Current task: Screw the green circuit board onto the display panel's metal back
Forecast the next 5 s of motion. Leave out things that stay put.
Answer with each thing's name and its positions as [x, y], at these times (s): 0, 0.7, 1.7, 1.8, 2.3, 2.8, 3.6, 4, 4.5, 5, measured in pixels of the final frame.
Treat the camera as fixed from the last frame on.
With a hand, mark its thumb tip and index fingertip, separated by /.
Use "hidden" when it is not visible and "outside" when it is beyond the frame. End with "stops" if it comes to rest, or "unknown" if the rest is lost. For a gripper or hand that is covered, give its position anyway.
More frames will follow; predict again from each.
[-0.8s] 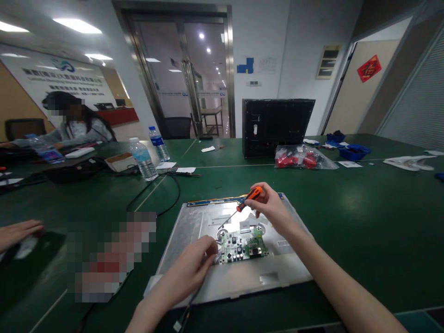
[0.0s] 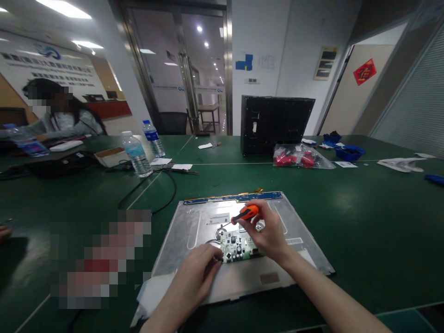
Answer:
orange and black screwdriver: [242, 216] [244, 216] [241, 226] [240, 227] [237, 231] [236, 230] [234, 231] stops
right hand: [241, 219]/[246, 208] [242, 220]/[248, 208] [238, 229]/[241, 199] [238, 230]/[240, 200] [233, 237]/[235, 204] [233, 239]/[235, 201] [233, 242]/[236, 202] [230, 242]/[233, 206] stops

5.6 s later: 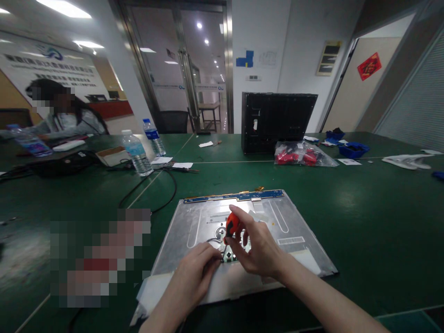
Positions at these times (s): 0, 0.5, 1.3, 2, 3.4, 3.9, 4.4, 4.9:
orange and black screwdriver: [230, 230] [230, 231] [237, 223] [250, 210] [232, 231] [231, 230] [226, 230] [223, 227]
right hand: [230, 242]/[230, 208] [228, 240]/[230, 208] [235, 231]/[241, 200] [245, 214]/[254, 185] [229, 242]/[230, 208] [229, 241]/[229, 205] [221, 242]/[218, 225] [219, 231]/[219, 225]

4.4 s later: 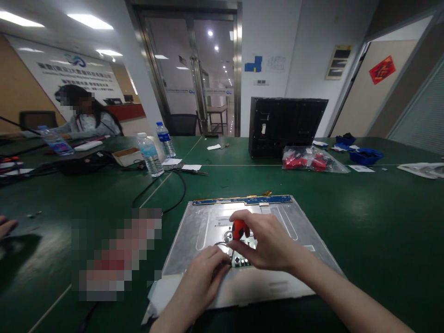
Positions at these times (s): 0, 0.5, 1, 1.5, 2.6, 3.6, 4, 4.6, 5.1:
right hand: [232, 245]/[229, 228] [230, 234]/[230, 228] [232, 238]/[228, 231] [235, 238]/[227, 231] [227, 245]/[231, 231] [233, 240]/[225, 230] stops

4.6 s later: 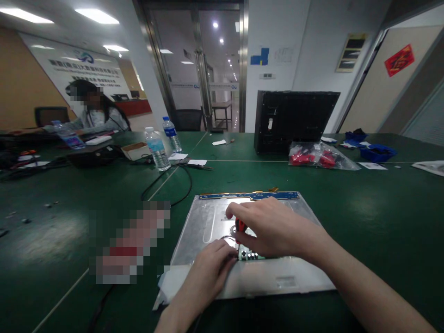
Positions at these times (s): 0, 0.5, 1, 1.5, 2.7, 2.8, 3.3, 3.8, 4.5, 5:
orange and black screwdriver: [240, 228] [241, 229] [242, 228] [242, 228] [239, 228] [239, 229] [241, 228] [240, 228] [256, 210] [313, 220]
left hand: [232, 258]/[239, 263] [231, 259]/[238, 263] [232, 259]/[237, 263] [232, 258]/[239, 262] [232, 259]/[239, 262] [233, 259]/[240, 262] [232, 258]/[239, 263] [232, 258]/[237, 263] [232, 258]/[237, 261] [227, 256]/[230, 248]
right hand: [238, 233]/[230, 223] [238, 233]/[233, 226] [238, 232]/[234, 224] [236, 237]/[235, 226] [238, 231]/[231, 223] [238, 231]/[230, 223] [240, 232]/[233, 223] [238, 233]/[235, 225] [250, 221]/[247, 204] [313, 224]/[306, 225]

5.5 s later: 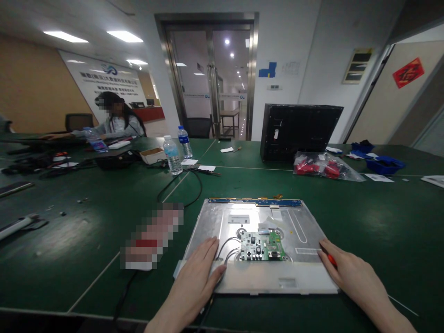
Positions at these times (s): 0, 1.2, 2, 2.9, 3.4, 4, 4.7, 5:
orange and black screwdriver: [332, 261] [314, 270] [313, 269] [330, 216] [292, 209] [292, 207] [287, 204] [282, 205]
metal-backed display panel: [257, 245] [243, 254] stops
left hand: [220, 266]/[220, 243] [218, 234]/[223, 231] [241, 230]/[244, 233] [258, 234]/[259, 241] [260, 235]/[259, 241] [259, 237]/[262, 241] [258, 238]/[262, 235] [258, 237]/[262, 234]
right hand: [322, 251]/[317, 243] [307, 260]/[303, 251] [308, 259]/[304, 252] [315, 197]/[303, 184] [295, 190]/[289, 198] [297, 191]/[291, 197] [282, 194]/[288, 198] [275, 198]/[281, 203]

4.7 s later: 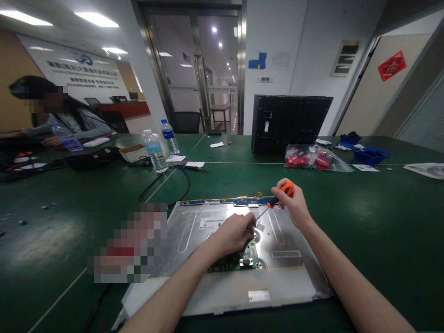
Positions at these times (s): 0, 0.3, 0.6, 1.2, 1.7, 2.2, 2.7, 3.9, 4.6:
orange and black screwdriver: [277, 199] [271, 200] [267, 205] [265, 206] [266, 206] [262, 208] [260, 207] stops
right hand: [271, 189]/[278, 193] [264, 194]/[271, 198] [257, 201]/[265, 205] [254, 205]/[264, 207] [254, 205]/[261, 204] [256, 207]/[257, 194] [256, 210]/[256, 193] stops

